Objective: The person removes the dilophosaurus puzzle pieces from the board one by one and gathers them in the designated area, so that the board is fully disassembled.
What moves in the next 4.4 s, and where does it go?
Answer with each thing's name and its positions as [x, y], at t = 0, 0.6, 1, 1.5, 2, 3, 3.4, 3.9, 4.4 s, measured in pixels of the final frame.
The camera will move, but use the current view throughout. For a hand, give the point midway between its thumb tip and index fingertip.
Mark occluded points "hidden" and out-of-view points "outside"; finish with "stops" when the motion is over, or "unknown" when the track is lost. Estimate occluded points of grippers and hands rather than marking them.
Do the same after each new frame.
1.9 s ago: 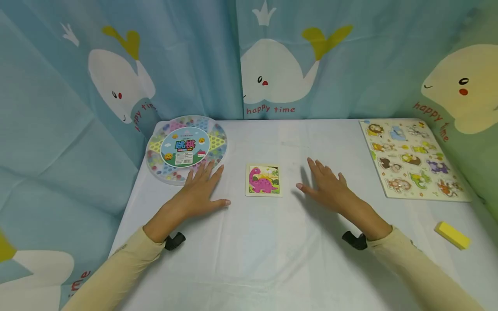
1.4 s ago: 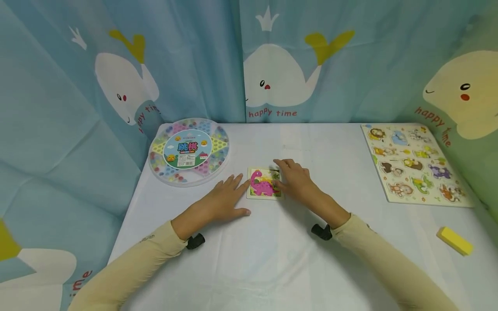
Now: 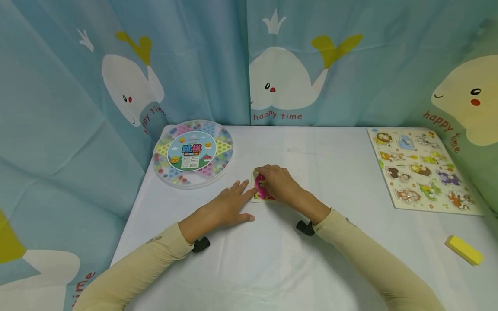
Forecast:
pink dinosaur head puzzle piece: [259, 177] [260, 177] [259, 178] [261, 176] [261, 175] [304, 169] [313, 174] [315, 175] hidden
right hand: [267, 178] [266, 178] [266, 180] [266, 179] [268, 176] [316, 166] [324, 171] [325, 172] [318, 167]

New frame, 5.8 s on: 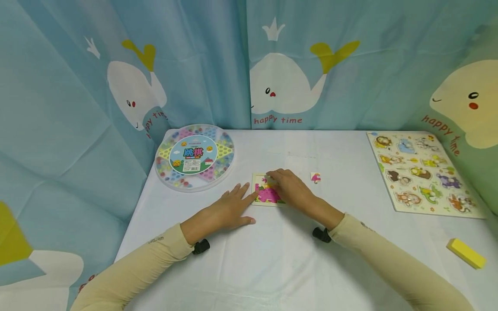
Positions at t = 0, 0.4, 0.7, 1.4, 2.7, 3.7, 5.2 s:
white puzzle piece with pink crest: [267, 180] [267, 179] [267, 179] [268, 180] [267, 180] [328, 172] [334, 178]
right hand: [279, 181] [278, 180] [279, 181] [279, 179] [281, 179] [342, 169] [288, 180]

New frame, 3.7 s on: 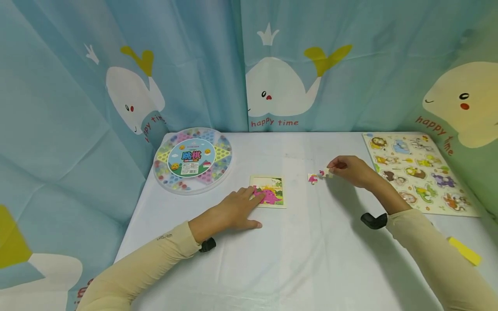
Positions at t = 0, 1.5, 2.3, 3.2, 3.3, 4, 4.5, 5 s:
white and green corner puzzle piece: [278, 182] [278, 182] [276, 181] [276, 181] [276, 181] [279, 181] [325, 172] [352, 182]
right hand: [338, 170] [285, 182] [285, 183] [285, 182] [285, 182] [291, 179] [335, 169] [365, 177]

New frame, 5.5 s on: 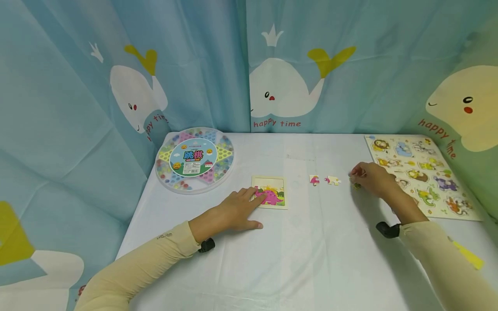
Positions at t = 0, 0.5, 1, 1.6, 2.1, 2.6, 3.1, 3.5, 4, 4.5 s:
pink dinosaur neck puzzle piece: [259, 191] [259, 191] [259, 191] [260, 190] [260, 190] [260, 189] [260, 189] [280, 176] [316, 184] [315, 194]
right hand: [361, 176] [292, 181] [273, 189] [272, 191] [272, 191] [273, 189] [272, 188] [294, 176] [328, 184] [327, 192]

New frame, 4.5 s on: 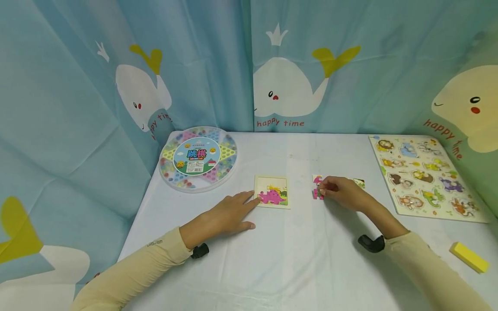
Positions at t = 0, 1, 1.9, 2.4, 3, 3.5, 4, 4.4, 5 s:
pink and yellow puzzle piece: [273, 192] [273, 192] [273, 190] [273, 189] [273, 188] [274, 189] [297, 176] [339, 184] [339, 197]
right hand: [330, 193] [294, 183] [282, 190] [281, 188] [281, 188] [284, 186] [310, 172] [351, 178] [350, 193]

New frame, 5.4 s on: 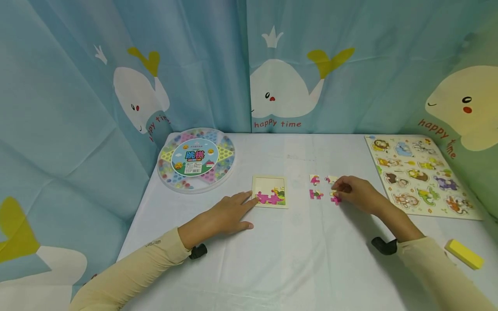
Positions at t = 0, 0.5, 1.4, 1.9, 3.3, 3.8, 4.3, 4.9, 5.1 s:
yellow and green puzzle piece: [279, 193] [279, 193] [279, 191] [279, 190] [298, 182] [349, 183] [359, 200] stops
right hand: [344, 192] [311, 188] [287, 191] [287, 192] [311, 180] [363, 183] [375, 197] [367, 196] [363, 190]

